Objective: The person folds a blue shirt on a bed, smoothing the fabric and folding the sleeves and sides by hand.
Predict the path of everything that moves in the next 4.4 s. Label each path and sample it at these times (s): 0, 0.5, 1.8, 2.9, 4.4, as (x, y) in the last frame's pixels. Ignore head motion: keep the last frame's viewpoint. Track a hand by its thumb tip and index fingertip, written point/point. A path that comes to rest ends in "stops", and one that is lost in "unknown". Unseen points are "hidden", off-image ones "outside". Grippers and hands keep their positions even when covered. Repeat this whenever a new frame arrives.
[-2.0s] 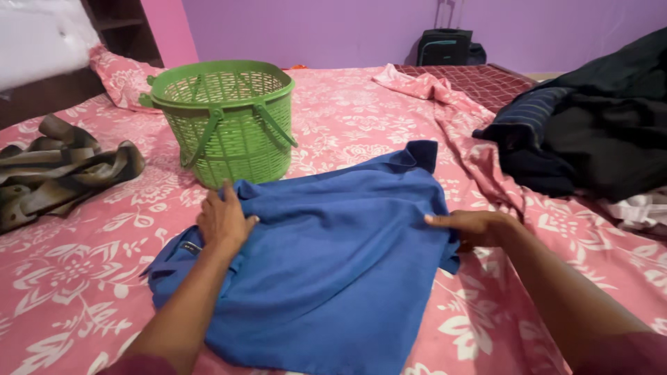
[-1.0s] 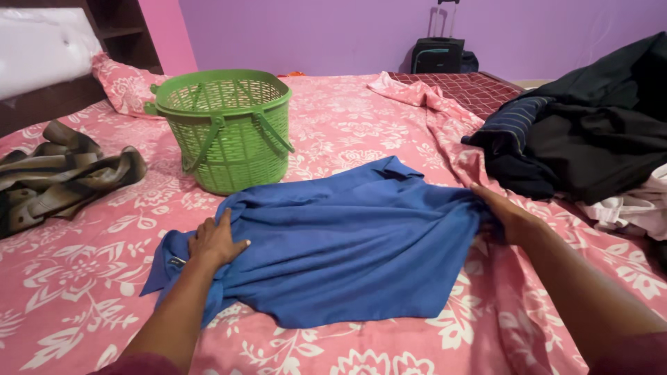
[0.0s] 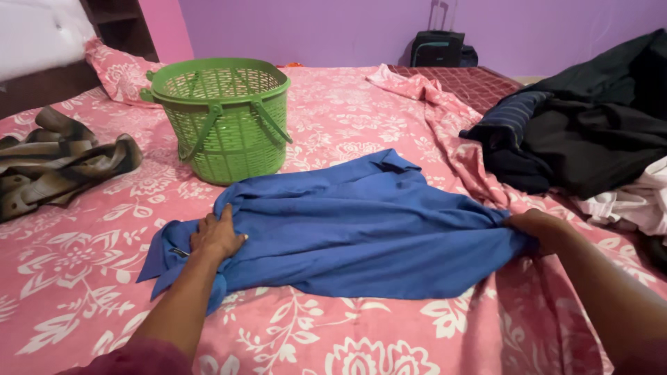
blue collared shirt: (339, 231) (342, 231) (348, 225) (350, 225) (347, 217)
left hand: (248, 238)/(229, 204) (219, 236)/(208, 225) (278, 233)/(263, 222) (261, 234)/(267, 230) (272, 221)/(270, 217)
right hand: (503, 226)/(508, 230) (483, 225)/(490, 206) (336, 244)/(332, 241) (331, 240)/(346, 236) (316, 253)/(316, 241)

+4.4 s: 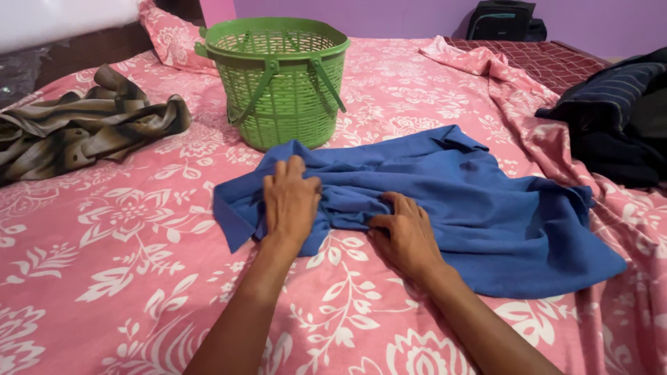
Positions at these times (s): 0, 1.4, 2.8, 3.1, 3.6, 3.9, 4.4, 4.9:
blue collared shirt: (406, 200) (410, 196) (421, 200) (423, 196) (427, 196) stops
left hand: (321, 197)/(320, 193) (324, 209)/(311, 156) (335, 163)/(334, 166) (373, 187)/(351, 162) (322, 165)/(305, 149) (314, 217)/(300, 170) (342, 202)/(339, 182) (334, 216)/(332, 209)
right hand: (368, 236)/(368, 223) (400, 214)/(404, 216) (366, 227)/(366, 190) (385, 205)/(392, 205) (370, 230)/(374, 204) (404, 215)/(403, 199) (358, 236)/(358, 183) (389, 210)/(390, 193)

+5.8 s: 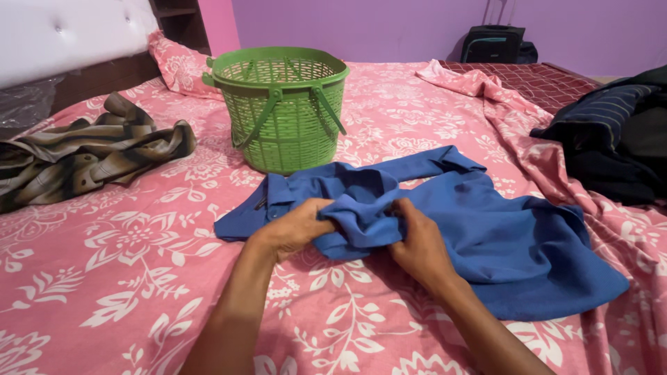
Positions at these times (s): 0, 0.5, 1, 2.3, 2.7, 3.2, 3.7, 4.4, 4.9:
blue collared shirt: (429, 216) (430, 214) (423, 215) (397, 237) (387, 238) (389, 244) (383, 227) (387, 231) (401, 209)
left hand: (342, 227)/(354, 218) (376, 229)/(367, 197) (309, 184)/(310, 175) (298, 186)/(280, 174) (313, 191)/(281, 169) (308, 202)/(287, 188) (270, 164)/(253, 154) (295, 204)/(258, 170) (302, 177)/(267, 146)
right hand: (391, 228)/(390, 205) (377, 223)/(388, 225) (388, 238)/(387, 218) (385, 236)/(386, 224) (431, 213)/(439, 198) (493, 184)/(510, 181) (501, 181)/(515, 171) (479, 208)/(491, 201) (477, 186)/(502, 161)

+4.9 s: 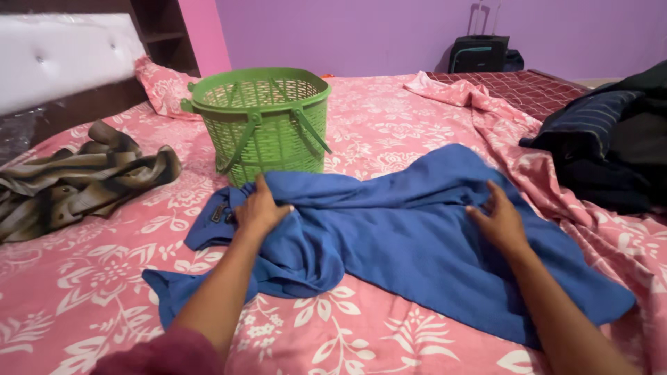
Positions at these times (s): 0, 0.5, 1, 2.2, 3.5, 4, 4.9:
blue collared shirt: (391, 234) (392, 242) (392, 250) (396, 250) (384, 259) (381, 258) (385, 262)
left hand: (289, 205)/(253, 176) (316, 250)/(305, 229) (298, 235)/(288, 238) (287, 221)/(287, 214) (237, 242)/(221, 235) (277, 243)/(252, 219) (298, 238)/(285, 215)
right hand: (467, 208)/(490, 181) (401, 259)/(408, 243) (416, 243)/(419, 242) (415, 304)/(424, 308) (487, 270)/(493, 275) (503, 245)/(511, 233) (480, 222)/(493, 226)

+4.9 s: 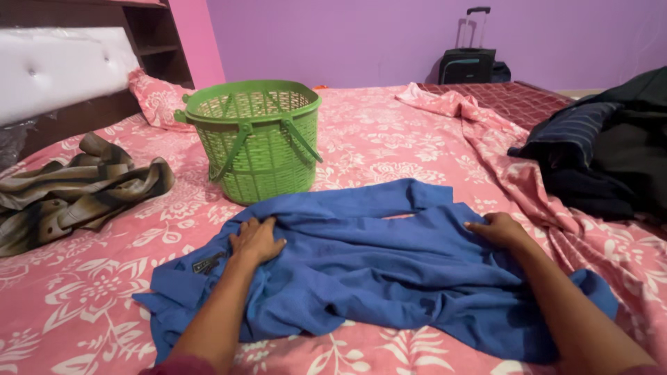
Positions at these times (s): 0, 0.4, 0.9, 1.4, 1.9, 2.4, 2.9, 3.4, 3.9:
blue collared shirt: (375, 266) (376, 254) (375, 258) (372, 260) (365, 258) (365, 258) (361, 262) stops
left hand: (285, 243)/(272, 220) (286, 236)/(273, 192) (276, 240)/(261, 221) (297, 238)/(281, 217) (296, 259)/(283, 246) (304, 268)/(292, 262) (295, 274)/(287, 264) (290, 281)/(291, 273) (285, 275)/(280, 278)
right hand: (470, 222)/(483, 226) (488, 200)/(497, 201) (482, 210)/(507, 192) (464, 220)/(483, 207) (430, 251)/(440, 242) (436, 268)/(442, 259) (442, 276)/(446, 265) (439, 281)/(443, 268) (453, 290)/(464, 294)

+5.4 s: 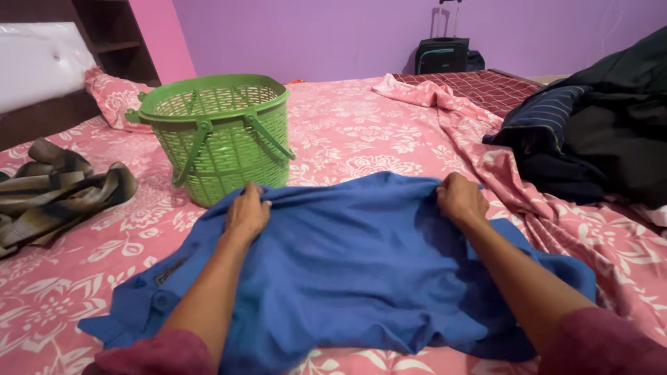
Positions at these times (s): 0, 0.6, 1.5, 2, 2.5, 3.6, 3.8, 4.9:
blue collared shirt: (339, 266) (353, 256) (340, 254) (345, 251) (348, 255) (350, 278) (353, 274) (353, 283)
left hand: (265, 203)/(257, 195) (310, 240)/(301, 228) (349, 274)/(332, 268) (395, 302)/(376, 281) (366, 284)/(372, 275) (317, 340)/(322, 333) (312, 344)/(320, 338) (390, 286)/(363, 252)
right hand: (435, 194)/(445, 188) (408, 241)/(422, 236) (403, 318)/(414, 295) (420, 297)/(421, 270) (410, 302)/(405, 283) (451, 371)/(466, 373) (451, 368)/(465, 371) (544, 270)/(549, 283)

